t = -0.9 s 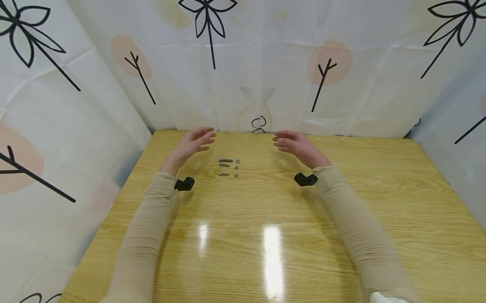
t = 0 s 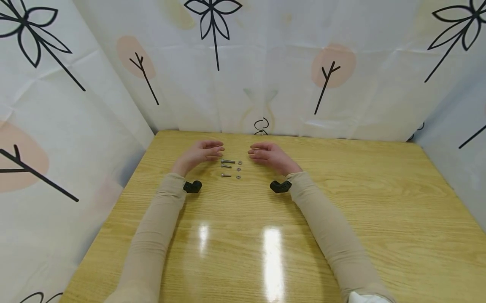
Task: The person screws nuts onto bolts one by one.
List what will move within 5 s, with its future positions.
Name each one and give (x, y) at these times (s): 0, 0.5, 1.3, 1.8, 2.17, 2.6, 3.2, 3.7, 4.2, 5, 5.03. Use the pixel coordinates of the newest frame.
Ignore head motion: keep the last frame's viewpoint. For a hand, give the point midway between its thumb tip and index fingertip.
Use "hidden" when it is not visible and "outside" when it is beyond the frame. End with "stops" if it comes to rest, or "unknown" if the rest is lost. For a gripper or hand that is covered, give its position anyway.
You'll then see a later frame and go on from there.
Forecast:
large silver bolt: (228, 162) (228, 162) (228, 162) (228, 162) (228, 162) (228, 162) (228, 160) (229, 159) (236, 151) (262, 149) (262, 150)
silver hex nut: (240, 162) (240, 162) (240, 162) (240, 162) (240, 162) (240, 163) (238, 161) (240, 161) (254, 149) (276, 149) (277, 150)
left hand: (219, 146) (221, 148) (223, 155) (223, 156) (223, 160) (223, 162) (224, 161) (223, 159) (231, 152) (256, 150) (256, 150)
right hand: (252, 150) (244, 152) (240, 157) (239, 159) (238, 160) (237, 161) (236, 163) (237, 161) (252, 148) (276, 150) (276, 150)

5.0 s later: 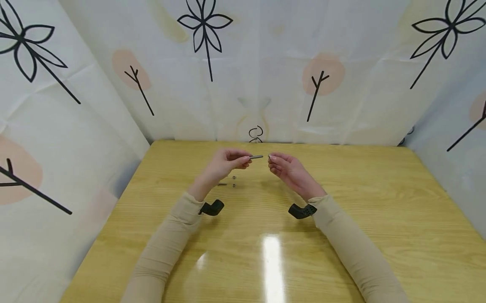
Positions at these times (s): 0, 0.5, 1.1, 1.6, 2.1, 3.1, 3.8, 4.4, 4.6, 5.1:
large silver bolt: (255, 157) (262, 161) (265, 162) stops
silver hex nut: (270, 157) (270, 159) (272, 160) (273, 161) (272, 161) (276, 160) stops
left hand: (250, 157) (256, 161) (259, 163) stops
right hand: (269, 157) (271, 159) (272, 161) (272, 160) (271, 160) (275, 160) stops

